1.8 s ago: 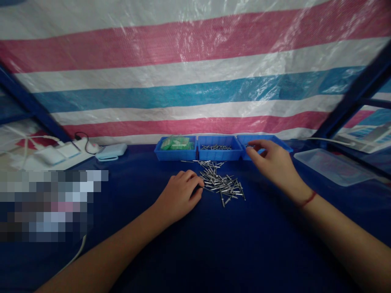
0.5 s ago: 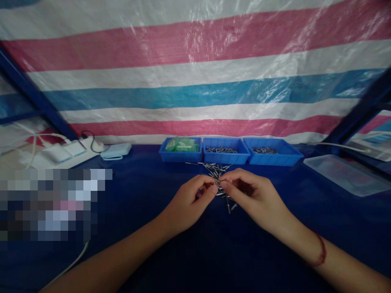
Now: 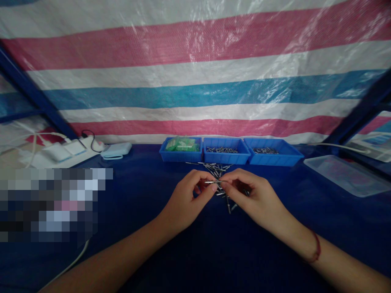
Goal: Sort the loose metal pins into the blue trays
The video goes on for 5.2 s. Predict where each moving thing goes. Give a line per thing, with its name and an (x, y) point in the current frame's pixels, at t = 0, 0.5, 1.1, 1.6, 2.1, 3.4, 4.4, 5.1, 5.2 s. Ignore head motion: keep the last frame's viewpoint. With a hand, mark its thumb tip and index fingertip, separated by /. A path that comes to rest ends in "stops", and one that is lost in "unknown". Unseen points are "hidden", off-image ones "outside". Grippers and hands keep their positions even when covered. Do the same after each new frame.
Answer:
metal pin: hidden hidden hidden (212, 188) (216, 183) (216, 188) (222, 180) hidden hidden
left hand: (215, 185)/(216, 183) (212, 183)/(207, 176) (206, 189)/(207, 189) (207, 186)/(209, 190) (215, 187)/(216, 182) (213, 185)/(218, 187) (212, 181)/(216, 183) (201, 184)/(200, 185) (201, 183)/(200, 185)
right hand: (223, 185)/(221, 188) (223, 183)/(220, 189) (251, 153)/(248, 164) (218, 196)/(213, 196) (216, 195)/(219, 205) (218, 195)/(215, 200) (229, 182)/(229, 192) (246, 162)/(245, 163) (235, 173)/(234, 175)

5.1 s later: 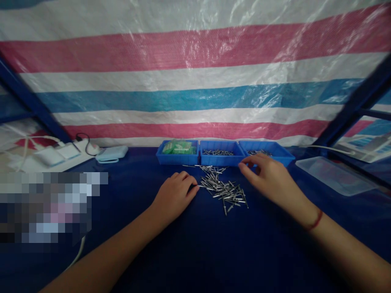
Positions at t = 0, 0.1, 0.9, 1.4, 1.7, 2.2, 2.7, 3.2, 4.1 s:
metal pin: (201, 186) (201, 186) (212, 182) (214, 185) (214, 185) (209, 185) (223, 162) hidden hidden
left hand: (198, 187)/(197, 188) (197, 186)/(197, 188) (210, 185)/(213, 187) (215, 187)/(219, 189) (214, 188)/(216, 189) (213, 188)/(212, 186) (210, 182)/(207, 180) (204, 187)/(207, 186) (213, 190)/(215, 190)
right hand: (240, 164)/(240, 165) (230, 175)/(229, 177) (217, 185)/(214, 182) (218, 186)/(213, 185) (217, 186)/(215, 185) (216, 186)/(213, 184) (229, 169)/(226, 175) (256, 153)/(259, 149) (216, 185)/(213, 186)

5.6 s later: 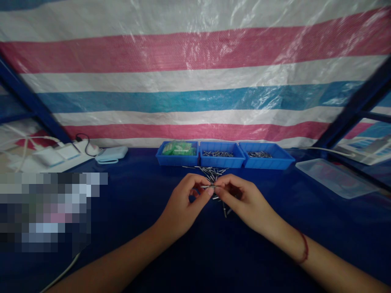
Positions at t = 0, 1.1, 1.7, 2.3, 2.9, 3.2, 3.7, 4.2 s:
metal pin: hidden hidden (220, 206) (216, 189) (217, 189) (218, 186) (212, 189) hidden
left hand: (211, 189)/(211, 187) (232, 223)/(226, 218) (216, 206)/(214, 210) (215, 192)/(219, 195) (218, 195)/(221, 199) (217, 193)/(219, 197) (215, 192)/(213, 192) (208, 192)/(203, 174)
right hand: (215, 189)/(214, 190) (234, 164)/(229, 165) (226, 179)/(221, 181) (217, 190)/(215, 193) (218, 191)/(215, 195) (219, 190)/(215, 192) (219, 191)/(214, 190) (248, 154)/(248, 161)

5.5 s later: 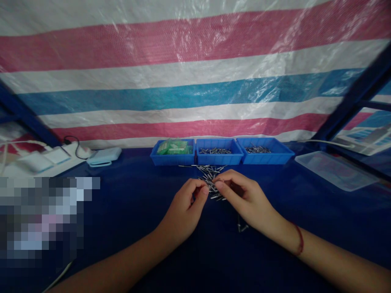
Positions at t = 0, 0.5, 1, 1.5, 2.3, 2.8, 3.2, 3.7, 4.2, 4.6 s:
metal pin: (211, 188) (213, 186) (214, 188) (209, 189) (247, 139) hidden hidden hidden hidden hidden
metal pin: (239, 225) (239, 225) (239, 225) (239, 225) (239, 225) (226, 215) (219, 209) (216, 199) (213, 187) (214, 188)
left hand: (207, 187)/(210, 192) (213, 190)/(217, 190) (213, 192)/(215, 192) (212, 192)/(212, 191) (219, 207)/(221, 209) (237, 232)/(241, 223) (224, 217)/(214, 211) (209, 191)/(211, 194) (212, 190)/(215, 194) (213, 193)/(216, 193)
right hand: (217, 184)/(214, 186) (215, 188)/(210, 188) (217, 188)/(211, 189) (218, 189)/(214, 192) (253, 146)/(251, 150) (249, 150)/(250, 143) (237, 161)/(236, 155) (227, 182)/(218, 181) (216, 188)/(213, 191) (217, 189)/(214, 192)

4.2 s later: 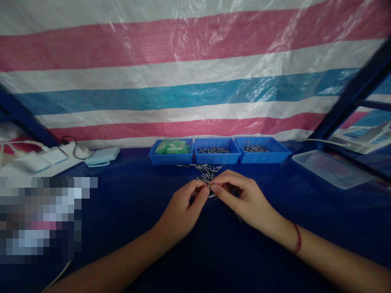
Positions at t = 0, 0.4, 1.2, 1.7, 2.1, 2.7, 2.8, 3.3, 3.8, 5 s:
metal pin: (210, 186) (210, 186) (207, 182) (250, 143) hidden hidden hidden hidden hidden hidden
metal pin: (235, 216) (235, 216) (235, 216) (234, 212) (224, 201) (213, 188) (212, 187) (210, 192) (209, 191) hidden
left hand: (209, 189)/(212, 193) (211, 191)/(214, 192) (207, 190)/(206, 184) (237, 238)/(246, 218) (221, 219)/(225, 219) (207, 191)/(215, 188) (208, 192)/(214, 189) (212, 194)/(216, 194) (210, 194)/(214, 194) (225, 204)/(231, 200)
right hand: (213, 187)/(210, 190) (214, 188)/(211, 191) (215, 185)/(211, 191) (257, 142)/(256, 151) (229, 170)/(228, 176) (217, 188)/(212, 186) (214, 188)/(211, 187) (214, 190)/(210, 191) (213, 191)/(210, 190) (246, 153)/(245, 150)

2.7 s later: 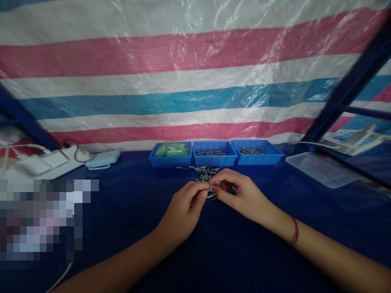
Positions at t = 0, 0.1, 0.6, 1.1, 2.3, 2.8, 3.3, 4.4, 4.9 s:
left hand: (205, 191)/(213, 188) (206, 192)/(212, 189) (210, 193)/(214, 194) (208, 193)/(212, 193) (222, 203)/(228, 199) (223, 197)/(226, 198) (213, 182)/(213, 172) (217, 183)/(218, 180) (215, 181)/(218, 180)
right hand: (214, 188)/(210, 186) (212, 188)/(209, 187) (212, 189)/(208, 190) (211, 191)/(208, 189) (242, 155)/(241, 152) (227, 171)/(223, 166) (223, 177)/(217, 177) (218, 177)/(215, 177) (218, 176)/(216, 177)

